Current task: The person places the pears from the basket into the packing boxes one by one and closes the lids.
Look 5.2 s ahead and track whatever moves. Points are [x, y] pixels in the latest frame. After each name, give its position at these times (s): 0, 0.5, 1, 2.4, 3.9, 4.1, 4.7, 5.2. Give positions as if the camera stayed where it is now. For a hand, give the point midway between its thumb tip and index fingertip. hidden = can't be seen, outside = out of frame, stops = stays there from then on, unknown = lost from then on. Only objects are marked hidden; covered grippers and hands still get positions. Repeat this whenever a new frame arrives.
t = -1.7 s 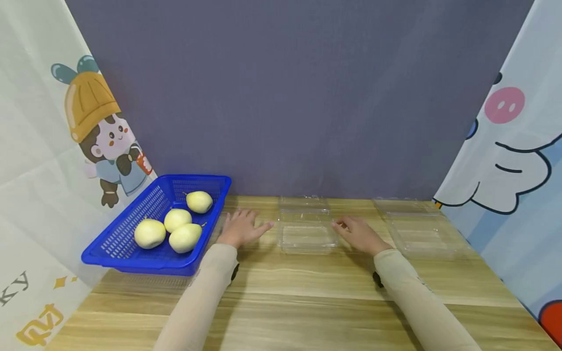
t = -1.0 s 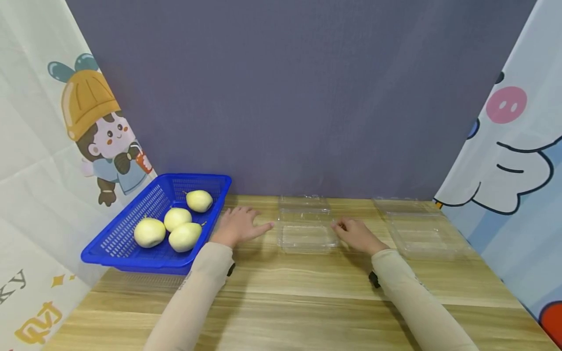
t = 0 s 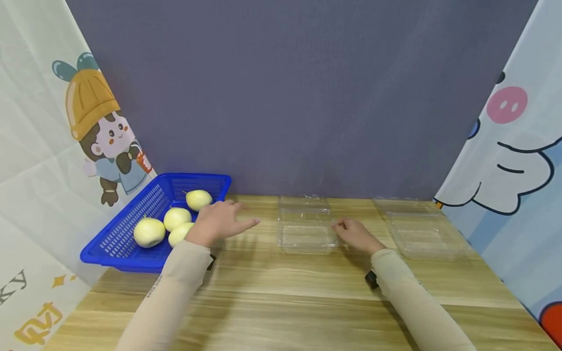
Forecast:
pale yellow pear: [181, 235] [181, 235] [181, 235] [187, 238] [175, 245] [176, 243] [179, 236] [177, 231]
left hand: [255, 215] [227, 209] [201, 216] [190, 234] [184, 242] [185, 241] [187, 234] [186, 227]

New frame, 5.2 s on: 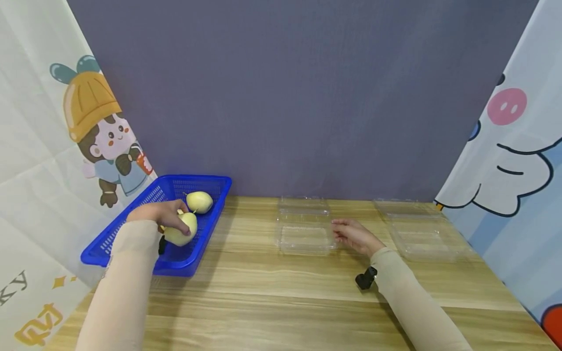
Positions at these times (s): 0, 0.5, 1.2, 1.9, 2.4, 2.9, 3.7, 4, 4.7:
pale yellow pear: [181, 229] [181, 221] [190, 214] [204, 213] [223, 217] [243, 217] [275, 220] [283, 220] [301, 221]
left hand: [188, 226] [189, 216] [198, 208] [212, 209] [232, 213] [249, 213] [283, 216] [291, 217] [307, 218]

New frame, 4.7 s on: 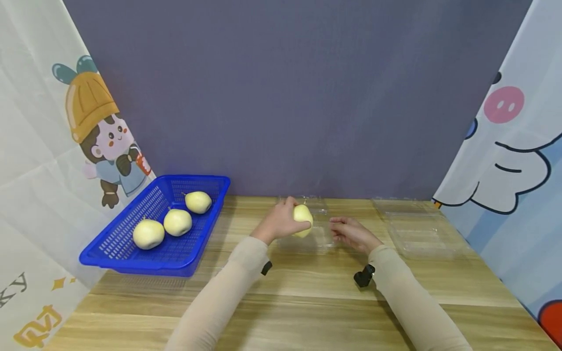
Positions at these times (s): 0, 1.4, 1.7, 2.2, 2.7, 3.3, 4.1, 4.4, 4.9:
pale yellow pear: [300, 220] [315, 229] stops
left hand: [306, 217] [322, 224] [322, 225] [322, 226] [322, 225] [322, 224] [318, 216] [314, 213] [303, 204]

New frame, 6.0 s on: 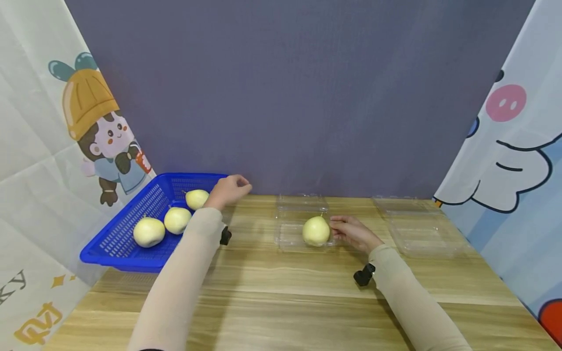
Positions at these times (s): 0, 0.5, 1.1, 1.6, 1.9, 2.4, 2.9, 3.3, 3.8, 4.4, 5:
left hand: [251, 186] [224, 181] [201, 185] [191, 196] [188, 202] [185, 217] [187, 219] [186, 217] [186, 217] [185, 218] [190, 222]

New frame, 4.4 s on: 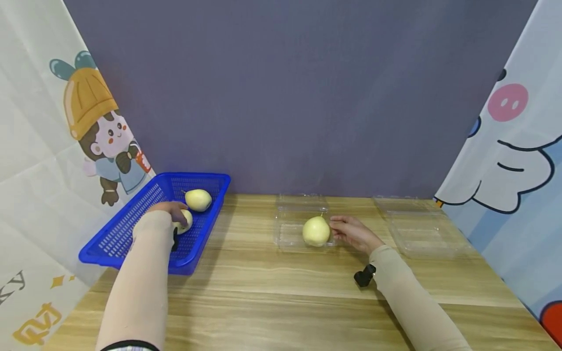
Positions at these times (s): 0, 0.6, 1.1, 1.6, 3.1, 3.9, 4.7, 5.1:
pale yellow pear: [180, 221] [182, 224] [182, 223] [183, 220] [190, 203] [213, 199] [240, 201] [252, 202]
left hand: [186, 218] [190, 222] [191, 223] [191, 220] [203, 200] [224, 199] [251, 202] [263, 205]

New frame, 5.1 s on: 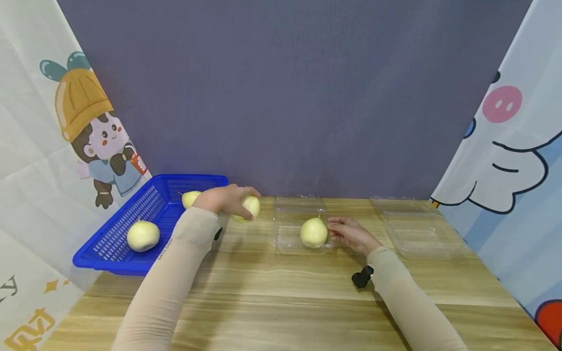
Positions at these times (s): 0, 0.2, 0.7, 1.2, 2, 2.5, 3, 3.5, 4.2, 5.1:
pale yellow pear: [246, 208] [253, 208] [269, 212] [279, 217] [286, 224] [288, 228] stops
left hand: [258, 210] [265, 211] [279, 214] [289, 219] [296, 225] [298, 230] [298, 232] [298, 235] [299, 232] [280, 214]

